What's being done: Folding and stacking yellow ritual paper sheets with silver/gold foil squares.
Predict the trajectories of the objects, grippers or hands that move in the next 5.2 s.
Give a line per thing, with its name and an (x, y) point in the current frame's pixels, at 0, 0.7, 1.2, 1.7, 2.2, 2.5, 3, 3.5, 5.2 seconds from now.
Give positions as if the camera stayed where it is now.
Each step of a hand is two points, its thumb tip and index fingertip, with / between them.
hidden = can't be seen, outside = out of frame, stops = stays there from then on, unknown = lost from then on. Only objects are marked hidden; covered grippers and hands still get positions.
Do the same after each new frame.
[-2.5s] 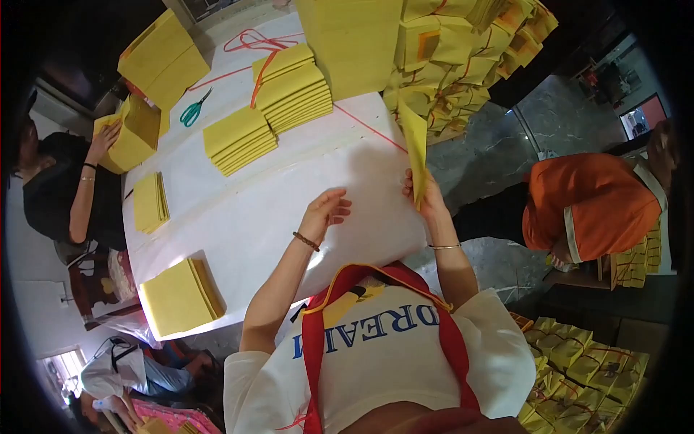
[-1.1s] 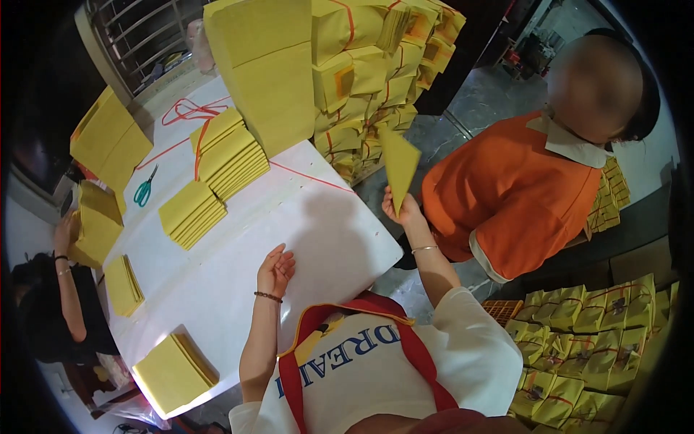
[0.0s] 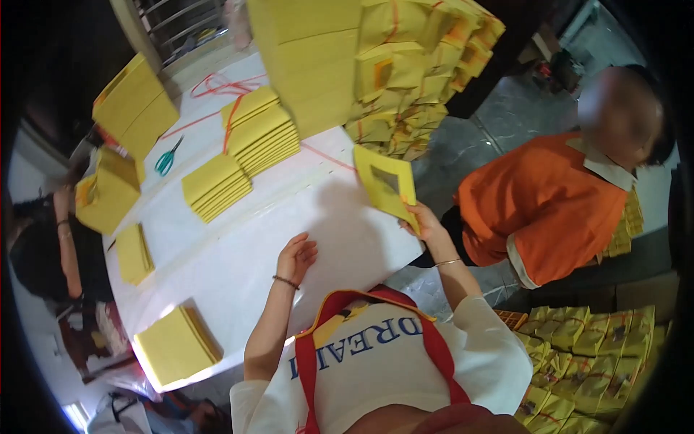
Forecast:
yellow paper sheets with silver foil square: (386, 183) (342, 229) (335, 235) (323, 237) (336, 222) (421, 141) (296, 247) (319, 238) (327, 221)
left hand: (300, 241)/(305, 235) (303, 244)/(308, 238) (300, 257)/(302, 245) (302, 270)/(306, 251) (304, 270)/(310, 253) (290, 256)/(287, 236) (280, 266)/(261, 249) (295, 271)/(300, 251) (290, 243)/(275, 235)
right hand: (404, 202)/(398, 200) (367, 229)/(363, 222) (357, 234)/(356, 229) (348, 233)/(342, 229) (363, 223)/(360, 213) (441, 146)/(434, 142) (322, 246)/(315, 243) (340, 241)/(332, 233) (353, 212)/(345, 205)

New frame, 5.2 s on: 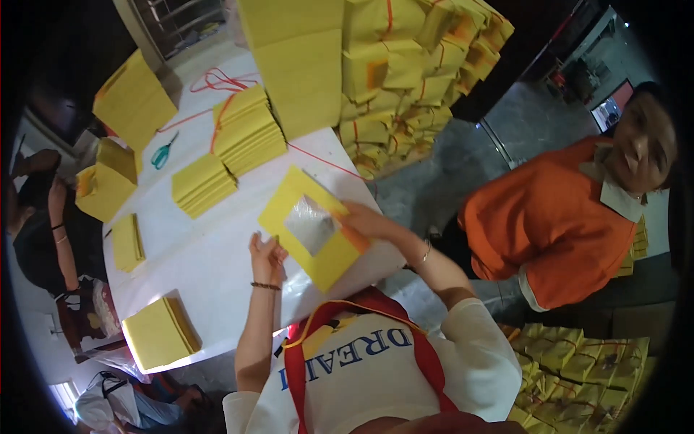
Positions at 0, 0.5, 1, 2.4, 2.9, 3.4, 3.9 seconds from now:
yellow paper sheets with silver foil square: (311, 226) (400, 127) (317, 251) (319, 226) (331, 243) (321, 250) (319, 237)
left hand: (274, 244)/(261, 235) (288, 251)/(278, 238) (286, 250)/(277, 231) (311, 250)/(315, 237) (318, 267)/(327, 258) (316, 266)/(317, 258) (306, 262)/(308, 252)
right hand: (337, 220)/(332, 211) (417, 118)/(408, 110) (329, 239)/(323, 235) (371, 235)/(357, 226) (377, 235)/(370, 228) (391, 214)/(389, 204) (364, 231)/(358, 217)

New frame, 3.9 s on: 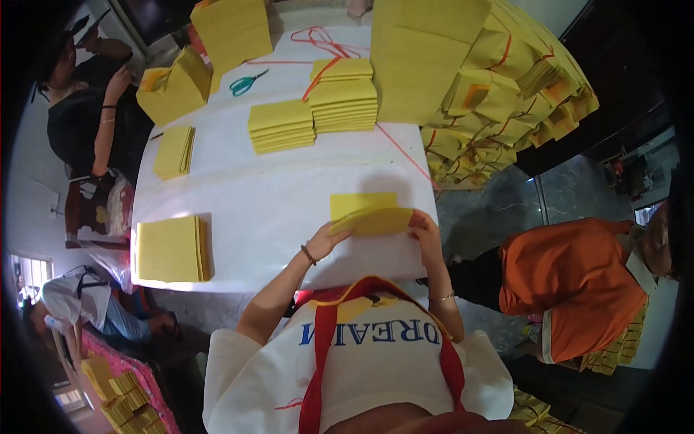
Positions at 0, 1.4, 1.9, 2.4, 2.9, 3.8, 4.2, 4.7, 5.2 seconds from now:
yellow paper sheets with silver foil square: (371, 216) (366, 216) (362, 217) (364, 216) (363, 225) (358, 226) (360, 218) stops
left hand: (351, 234)/(355, 226) (345, 234)/(346, 232) (342, 236)/(341, 236) (341, 234)/(342, 235) (342, 246)/(350, 240) (338, 251)/(342, 244) (336, 231)/(331, 223) (334, 221)/(325, 211) (332, 220)/(319, 196)
right hand: (413, 226)/(412, 212) (452, 147)/(447, 138) (427, 208)/(421, 200) (431, 242)/(432, 224) (396, 252)/(389, 237) (389, 251)/(384, 241) (386, 230)/(398, 210) (383, 224)/(388, 209) (383, 224)/(389, 210)

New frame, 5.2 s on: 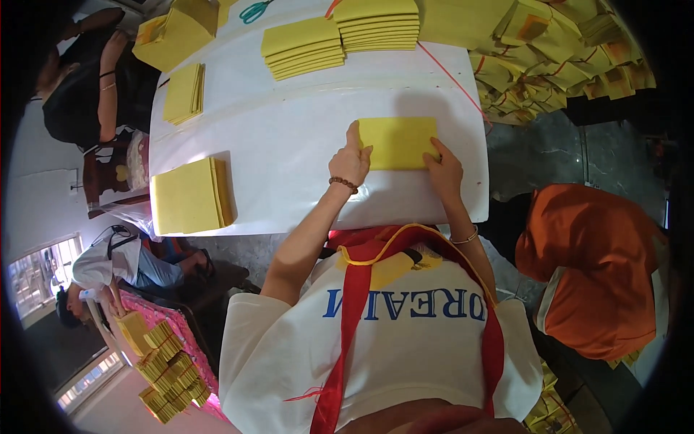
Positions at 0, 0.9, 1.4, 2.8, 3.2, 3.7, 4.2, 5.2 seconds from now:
yellow paper sheets with silver foil square: (398, 143) (387, 141) (394, 133) (401, 126) (296, 37) (304, 40) (310, 39) hidden
left hand: (368, 149)/(353, 122) (393, 172)/(396, 142) (385, 168)/(382, 137) (379, 152)/(388, 139) (289, 50)/(297, 30) (299, 64)/(305, 45) (302, 54)/(300, 38) (281, 56)/(291, 56)
right hand: (426, 155)/(434, 140) (385, 160)/(392, 135) (382, 165)/(391, 132) (472, 141)/(467, 132) (472, 145)/(469, 135) (466, 143)/(464, 133) (467, 146)/(465, 136) (332, 52)/(338, 54)

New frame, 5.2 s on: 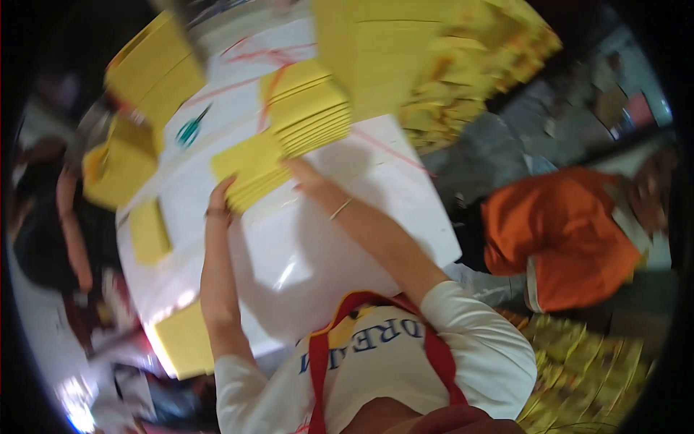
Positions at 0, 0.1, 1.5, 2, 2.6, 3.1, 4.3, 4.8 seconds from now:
small stack of folded yellow papers: (253, 169) (251, 171) (323, 187) (350, 159) (359, 177) (354, 182) (241, 171) (257, 149)
left hand: (234, 176)/(242, 172) (233, 182)/(240, 177) (292, 187)/(287, 184) (298, 176)/(296, 164) (338, 181)/(329, 166) (337, 181)/(322, 173) (222, 191)/(221, 178) (238, 157)/(241, 155)
right hand: (280, 161)/(283, 159) (278, 165)/(280, 165) (341, 177)/(335, 172) (377, 159)/(353, 163) (384, 178)/(362, 180) (382, 181)/(358, 185) (304, 171)/(307, 155) (365, 185)/(360, 178)

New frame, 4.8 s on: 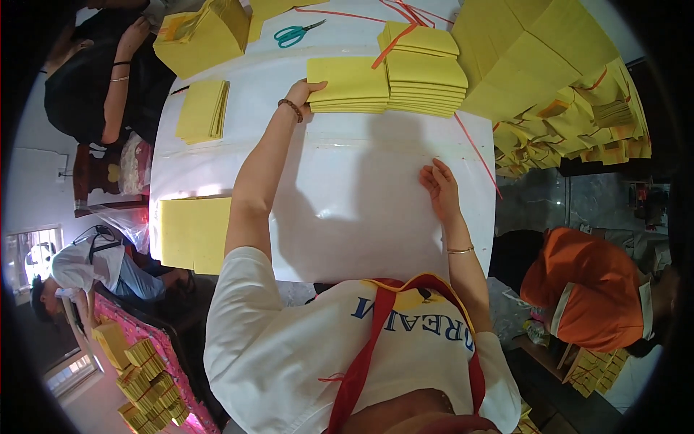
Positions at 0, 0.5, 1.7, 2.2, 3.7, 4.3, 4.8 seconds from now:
small stack of folded yellow papers: (347, 84) (343, 81) (390, 88) stops
thick block of unfolded yellow foil paper: (569, 38) (569, 38) (569, 38) (568, 27) (569, 15) (565, 5) (567, 12)
left hand: (326, 81)/(329, 82) (327, 73)/(310, 73) (548, 38)/(598, 19) (538, 36)/(581, 15) (562, 36)/(603, 21) unknown
right hand: (436, 168)/(433, 160) (437, 168)/(433, 160) (572, 79)/(570, 68) (559, 75)/(560, 58) (551, 66)/(565, 53) (552, 44)/(550, 36) (558, 49)/(552, 43)

